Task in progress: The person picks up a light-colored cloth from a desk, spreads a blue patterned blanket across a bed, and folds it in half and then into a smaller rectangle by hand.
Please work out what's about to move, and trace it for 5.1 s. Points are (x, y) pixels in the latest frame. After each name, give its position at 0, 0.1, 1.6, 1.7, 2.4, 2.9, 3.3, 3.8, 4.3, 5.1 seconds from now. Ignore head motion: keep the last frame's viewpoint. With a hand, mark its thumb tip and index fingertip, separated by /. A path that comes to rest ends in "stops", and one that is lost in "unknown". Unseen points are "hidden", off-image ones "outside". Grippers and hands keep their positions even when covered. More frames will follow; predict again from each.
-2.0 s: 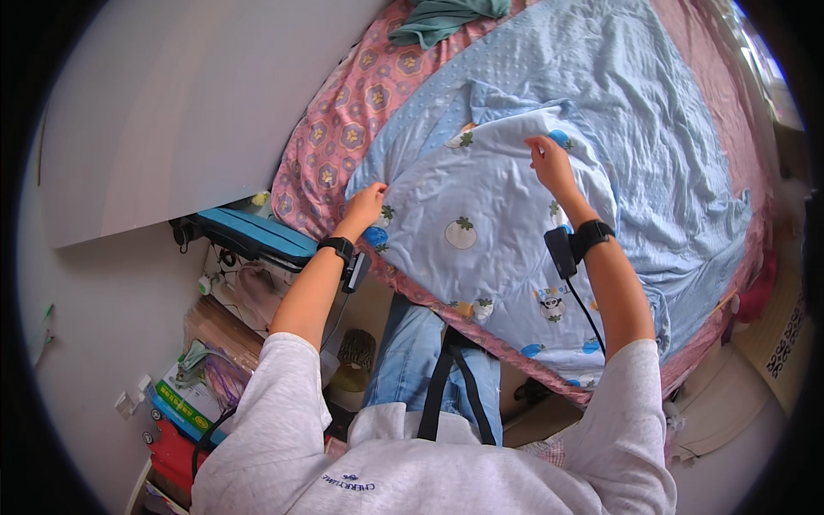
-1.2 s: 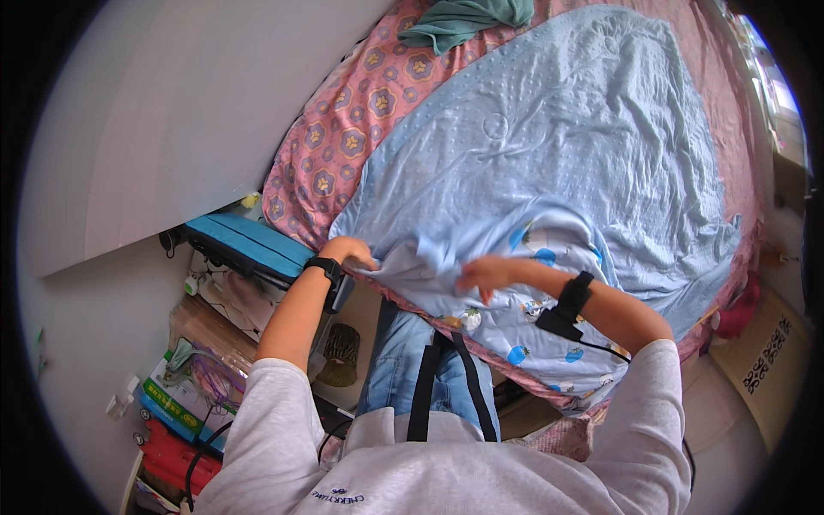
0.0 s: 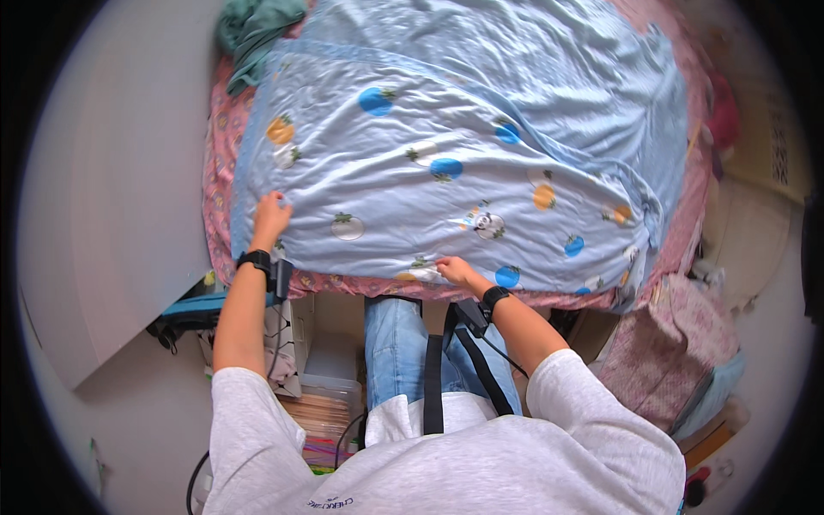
light blue patterned blanket: (470, 116) (470, 116) (555, 134) (553, 135) (614, 156) (627, 151) (611, 136) (592, 120) (624, 148) (611, 159)
left hand: (291, 209)/(283, 199) (366, 228)/(360, 211) (533, 235)/(532, 237) (521, 232)/(519, 236) (647, 324)/(661, 309) (681, 300)/(678, 294) (697, 309)/(694, 303) (707, 316)/(703, 307) (728, 311)/(723, 302) (691, 282)/(688, 275)
right hand: (440, 266)/(438, 262) (449, 256)/(446, 251) (626, 302)/(608, 285) (625, 301)/(615, 288) (643, 317)/(649, 315) (670, 317)/(674, 309) (657, 306)/(662, 291) (648, 275)/(659, 274) (720, 242)/(716, 237) (686, 260)/(679, 264)

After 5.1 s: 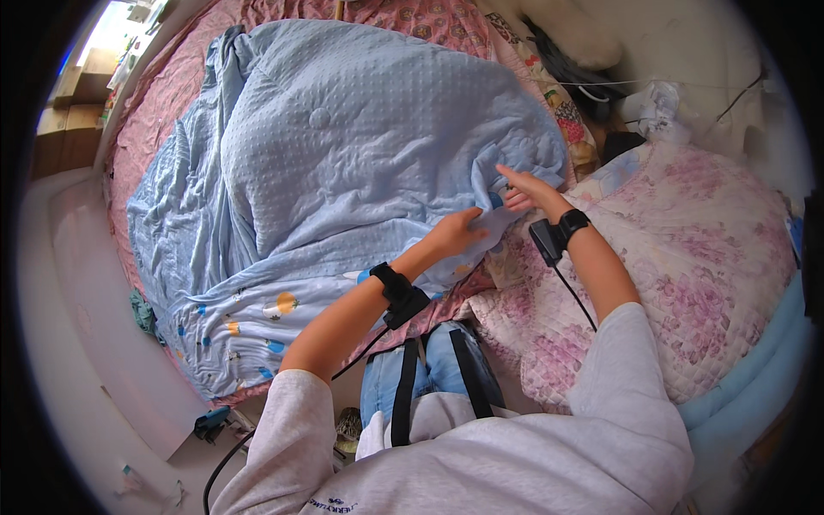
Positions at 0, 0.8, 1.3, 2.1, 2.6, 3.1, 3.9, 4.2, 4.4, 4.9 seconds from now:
light blue patterned blanket: (322, 174) (323, 164) (329, 198) (338, 251) stops
left hand: (484, 232)/(482, 217) (351, 189)/(339, 170) (373, 301)/(365, 287) (389, 410)/(388, 408) (394, 426)/(391, 425) (374, 440)/(373, 441) (300, 432)/(303, 431) (270, 412)/(274, 410) (254, 403)/(258, 404) (221, 391)/(222, 390)
right hand: (502, 172)/(504, 186) (537, 114)/(542, 108) (530, 158)/(532, 154) (440, 395)/(458, 388) (456, 443)/(467, 440) (450, 422)/(456, 416) (346, 389)/(352, 386) (344, 364)/(351, 364) (309, 352)/(315, 353) (260, 356)/(261, 354)

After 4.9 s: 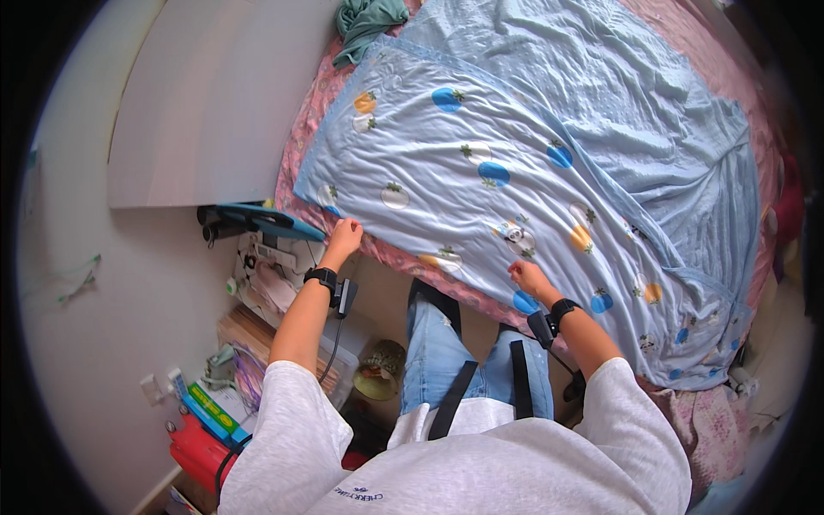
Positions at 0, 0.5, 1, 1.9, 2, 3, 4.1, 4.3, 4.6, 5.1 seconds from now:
light blue patterned blanket: (547, 154) (530, 144) (526, 153) (546, 149) (549, 154) (580, 162) (491, 84) (470, 88) (472, 102) (570, 158)
left hand: (359, 227)/(356, 224) (316, 162)/(305, 155) (314, 159)/(312, 158) (291, 152)/(294, 147) (315, 152)/(320, 143) (379, 173)/(377, 170) (283, 138)/(284, 133) (285, 153)/(283, 148) (298, 171)/(297, 159) (334, 140)/(337, 126)
right hand: (516, 272)/(514, 270) (485, 284)/(501, 270) (491, 276)/(494, 272) (423, 254)/(428, 254) (412, 235)/(418, 233) (378, 211)/(385, 203) (358, 33)/(369, 26) (347, 60)/(365, 53) (389, 177)/(387, 176) (450, 173)/(451, 170)

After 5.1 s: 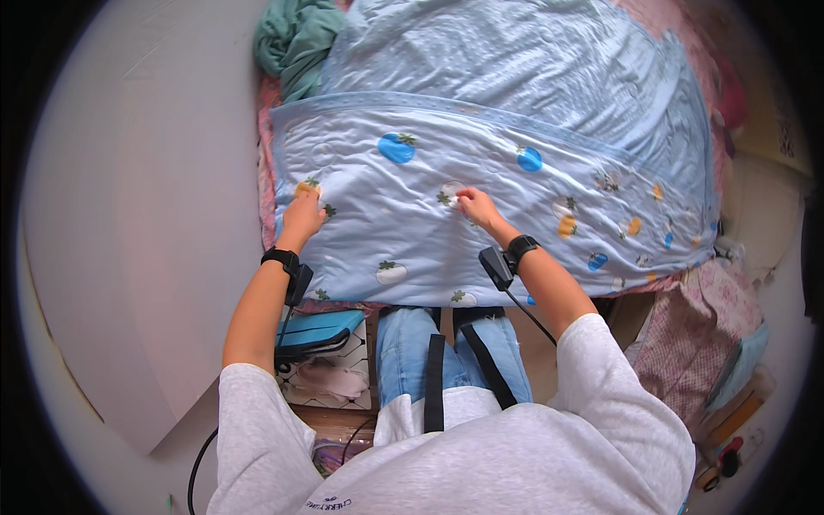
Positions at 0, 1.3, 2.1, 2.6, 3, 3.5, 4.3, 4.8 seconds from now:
light blue patterned blanket: (496, 135) (496, 135) (496, 135) (496, 135) (650, 175) (661, 185) (664, 190) (699, 207)
left hand: (322, 215)/(315, 198) (602, 286)/(597, 279) (627, 283)/(622, 283) (637, 274)/(633, 275) (636, 268)/(629, 272) (645, 267)/(641, 269) (655, 266)/(653, 268) (675, 281)/(675, 285)
right hand: (461, 200)/(457, 196) (605, 321)/(602, 317) (655, 295)/(651, 292) (675, 275)/(671, 272) (704, 257)/(702, 256) (700, 250)/(697, 249) (706, 241)/(705, 242) (740, 249)/(739, 249)

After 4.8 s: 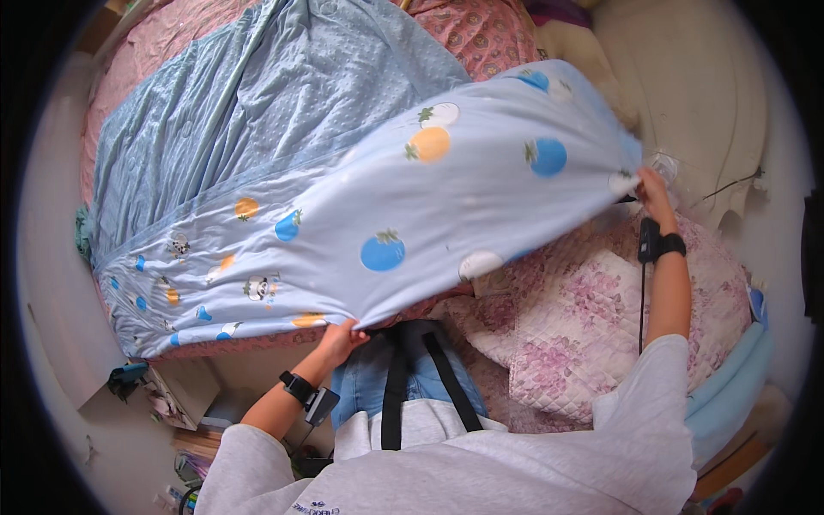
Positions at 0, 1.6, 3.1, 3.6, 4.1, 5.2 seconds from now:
light blue patterned blanket: (322, 174) (356, 133) (270, 168) (296, 167) (347, 152) (410, 148)
left hand: (354, 319)/(353, 326) (267, 142)/(276, 137) (371, 270)/(374, 257) (524, 235)/(517, 211) (420, 230)/(417, 228) (495, 66)/(491, 59)
right hand: (639, 170)/(637, 172) (506, 104)/(505, 100) (397, 171)/(397, 178) (565, 151)/(563, 143) (569, 193)/(570, 191) (594, 213)/(599, 213)

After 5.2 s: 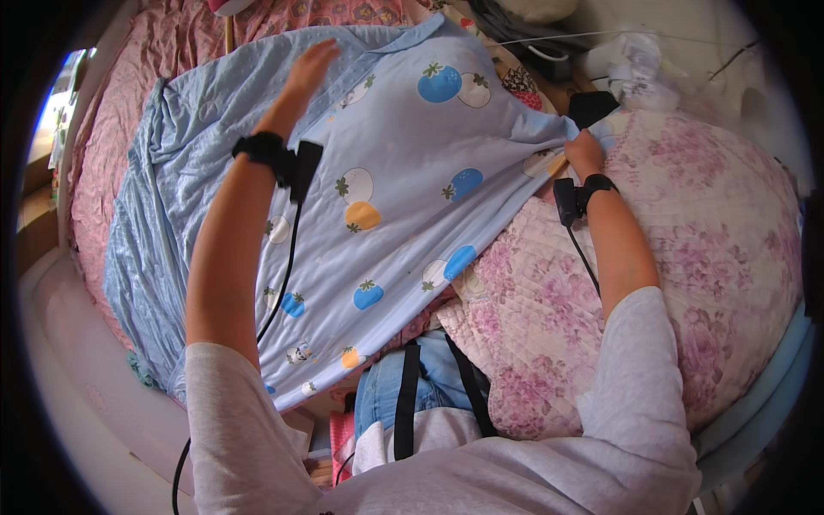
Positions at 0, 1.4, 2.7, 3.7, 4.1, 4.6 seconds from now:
light blue patterned blanket: (328, 180) (258, 280) (250, 236) stops
left hand: (334, 56)/(332, 45) (379, 358)/(374, 357) (319, 405)/(324, 404) (272, 460)/(279, 449) (269, 449)/(275, 441) (218, 415)/(222, 413)
right hand: (575, 143)/(583, 139) (471, 258)/(468, 256) (355, 335)/(362, 327) (298, 439)/(306, 439) (287, 434)/(297, 433) (247, 412)/(253, 410)

